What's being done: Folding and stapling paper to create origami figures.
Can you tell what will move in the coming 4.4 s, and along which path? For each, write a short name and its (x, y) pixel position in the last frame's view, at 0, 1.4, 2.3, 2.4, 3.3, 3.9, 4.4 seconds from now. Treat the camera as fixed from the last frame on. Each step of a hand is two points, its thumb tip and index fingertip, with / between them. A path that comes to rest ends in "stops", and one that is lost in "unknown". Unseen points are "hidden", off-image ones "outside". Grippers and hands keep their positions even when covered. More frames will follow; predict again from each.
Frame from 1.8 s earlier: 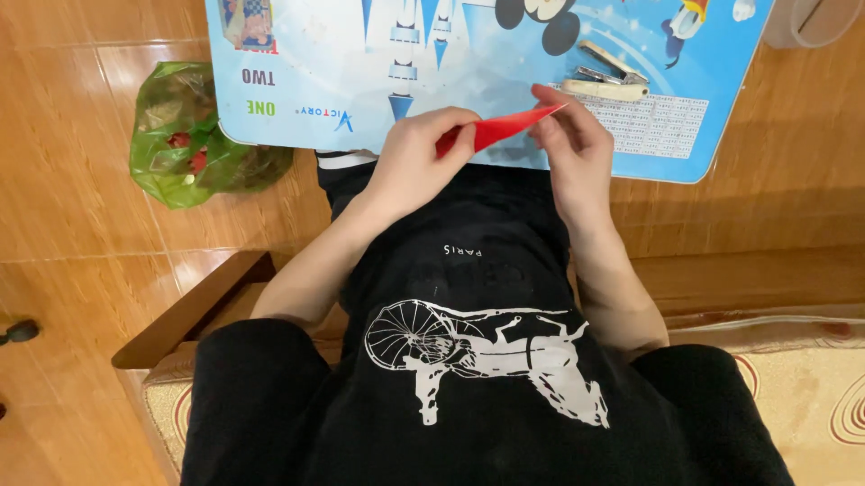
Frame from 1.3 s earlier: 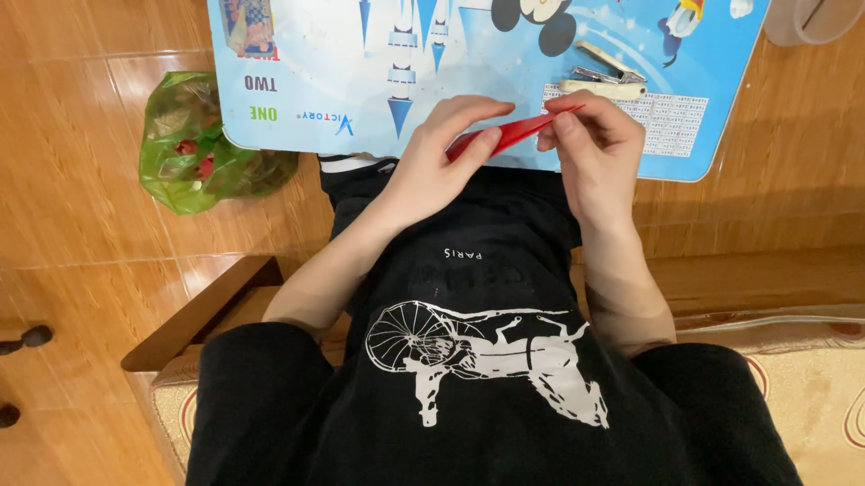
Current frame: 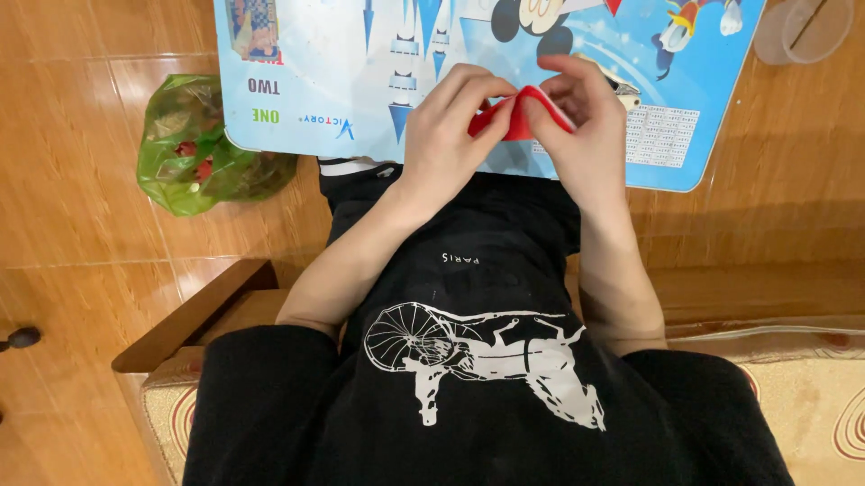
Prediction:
red folded paper: (520, 116) (516, 99) (510, 100) (513, 94) (552, 122) stops
left hand: (509, 103)/(507, 89) (522, 110)/(524, 63) (486, 96)/(499, 95) (492, 89)/(503, 88) (517, 136)/(561, 109) (532, 136)/(561, 100) (540, 141)/(555, 86)
right hand: (528, 104)/(541, 64) (533, 103)/(534, 85) (555, 101)/(594, 49) (516, 141)/(538, 103) (566, 121)/(567, 134) (564, 139)/(566, 132) (562, 129)/(558, 121)

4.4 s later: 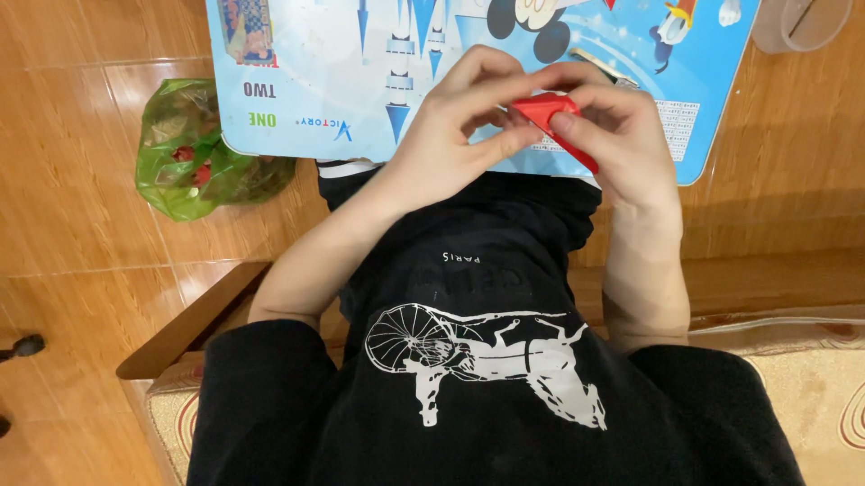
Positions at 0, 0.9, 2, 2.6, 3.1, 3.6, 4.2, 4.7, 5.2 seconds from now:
red folded paper: (551, 119) (544, 84) (536, 81) (545, 89) (541, 92) (502, 76) (515, 80) (527, 106) (531, 95)
cream stapler: (603, 69) (603, 69) (603, 69) (603, 69) (603, 69) (601, 81) (588, 145) (570, 183) (581, 140)
left hand: (535, 137)/(548, 80) (520, 84)/(529, 47) (511, 90)/(516, 62) (525, 90)/(530, 65) (523, 86)/(527, 69) (475, 60)/(488, 54) (484, 69)/(501, 65) (506, 97)/(513, 93) (509, 91)/(510, 82)
right hand: (557, 123)/(553, 116) (544, 105)/(545, 90) (542, 109)/(546, 96) (540, 90)/(541, 96) (536, 97)/(534, 95) (574, 108)/(604, 51) (543, 179)/(551, 96) (550, 219)/(535, 103) (549, 168)/(570, 104)

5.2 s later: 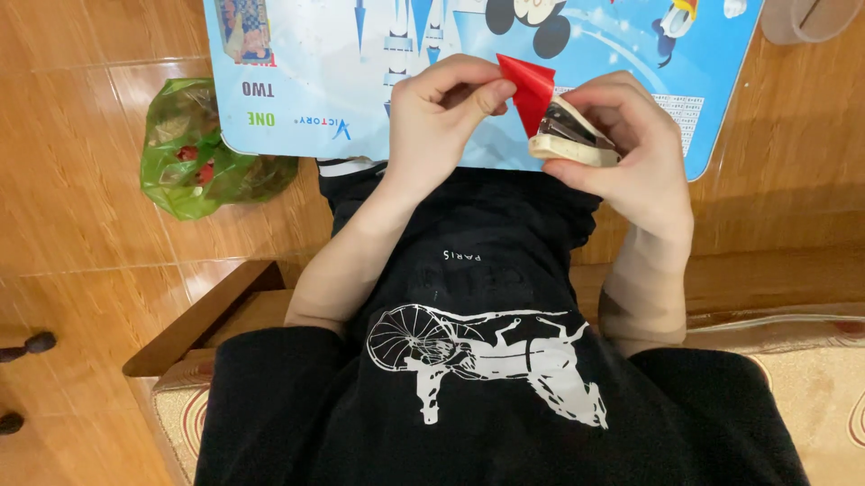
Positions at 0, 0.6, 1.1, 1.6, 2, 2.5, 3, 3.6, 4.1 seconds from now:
red folded paper: (528, 92) (549, 103) (538, 101) (501, 42) (509, 47) (498, 107) outside outside (238, 3)
cream stapler: (573, 138) (571, 133) (568, 127) (575, 112) (589, 110) (611, 106) stops
left hand: (506, 88)/(507, 79) (524, 117)/(524, 98) (524, 133)/(517, 94) (447, 46)/(448, 11) (456, 45)/(449, 7) (483, 102)/(485, 82) outside outside (414, 40)/(417, 16)
right hand: (548, 166)/(568, 100) (541, 154)/(567, 110) (537, 137)/(561, 97) (550, 131)/(575, 80) (582, 80)/(578, 57) (533, 97)/(514, 104) (552, 102)/(522, 106) (595, 50)/(579, 42) outside

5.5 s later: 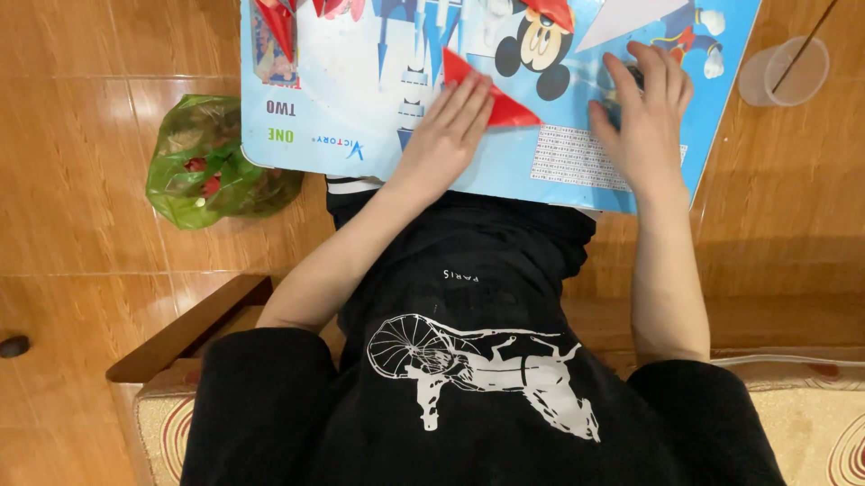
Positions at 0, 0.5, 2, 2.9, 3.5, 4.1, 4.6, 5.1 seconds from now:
cream stapler: (622, 89) (653, 100) stops
red folded paper: (492, 100) (482, 95) (480, 104) (501, 110) (525, 100) (531, 121) (510, 139) (494, 151)
left hand: (472, 123)/(487, 89) (491, 161)/(491, 111) (492, 172)/(499, 128) (499, 154)/(491, 131) (497, 131)/(496, 125) (499, 121)/(502, 112) (502, 127)/(505, 116) (503, 134)/(503, 123)
right hand: (600, 111)/(604, 72) (503, 164)/(500, 129) (534, 159)/(531, 122) (527, 156)/(532, 126) (523, 159)/(522, 128) (526, 157)/(524, 122) (528, 163)/(526, 125) (531, 165)/(526, 129)

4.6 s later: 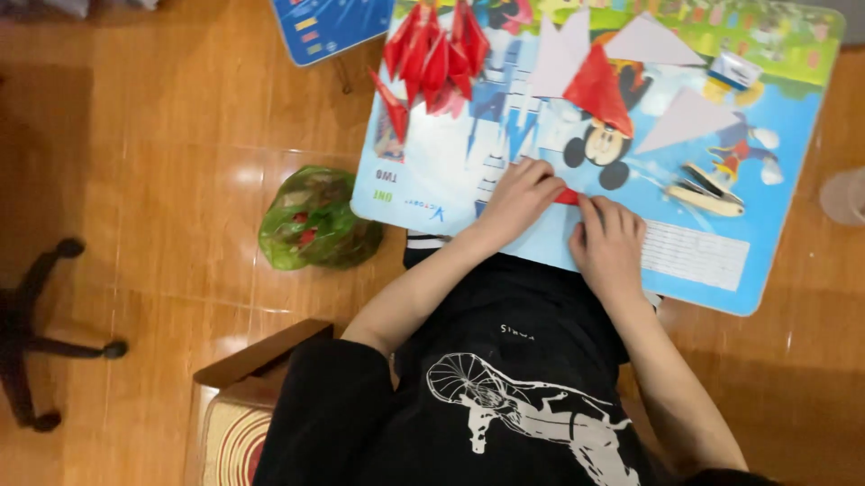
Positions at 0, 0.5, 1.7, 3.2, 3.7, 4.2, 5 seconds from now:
red folded paper: (564, 196) (561, 199) (555, 192) (546, 189) (534, 184) stops
left hand: (557, 195)/(561, 186) (558, 201)/(559, 192) (551, 187)/(554, 178) (540, 199)/(550, 180) (542, 222)/(548, 189) (534, 226)/(549, 188) (533, 229)/(532, 182)

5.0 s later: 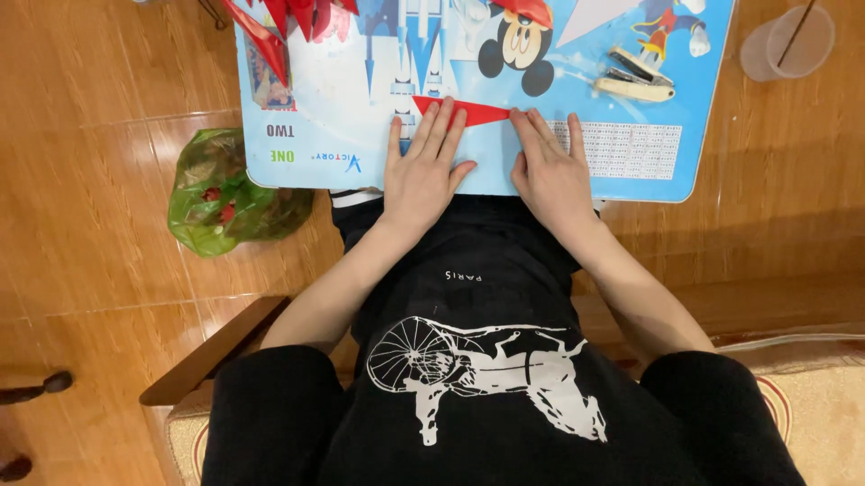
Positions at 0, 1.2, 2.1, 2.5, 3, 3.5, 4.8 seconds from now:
red folded paper: (465, 112) (478, 122) (481, 123) (490, 124) (503, 153) (527, 129) (511, 111)
left hand: (473, 163)/(461, 109) (469, 149)/(455, 121) (462, 126)/(467, 94) (474, 138)/(481, 108) (496, 148)/(493, 131) (507, 128)/(515, 98) (488, 115)/(500, 97)
right hand: (525, 154)/(520, 112) (550, 137)/(543, 109) (495, 148)/(509, 111) (490, 164)/(494, 132) (512, 150)/(511, 134) (523, 136)/(541, 93) (500, 150)/(502, 137)

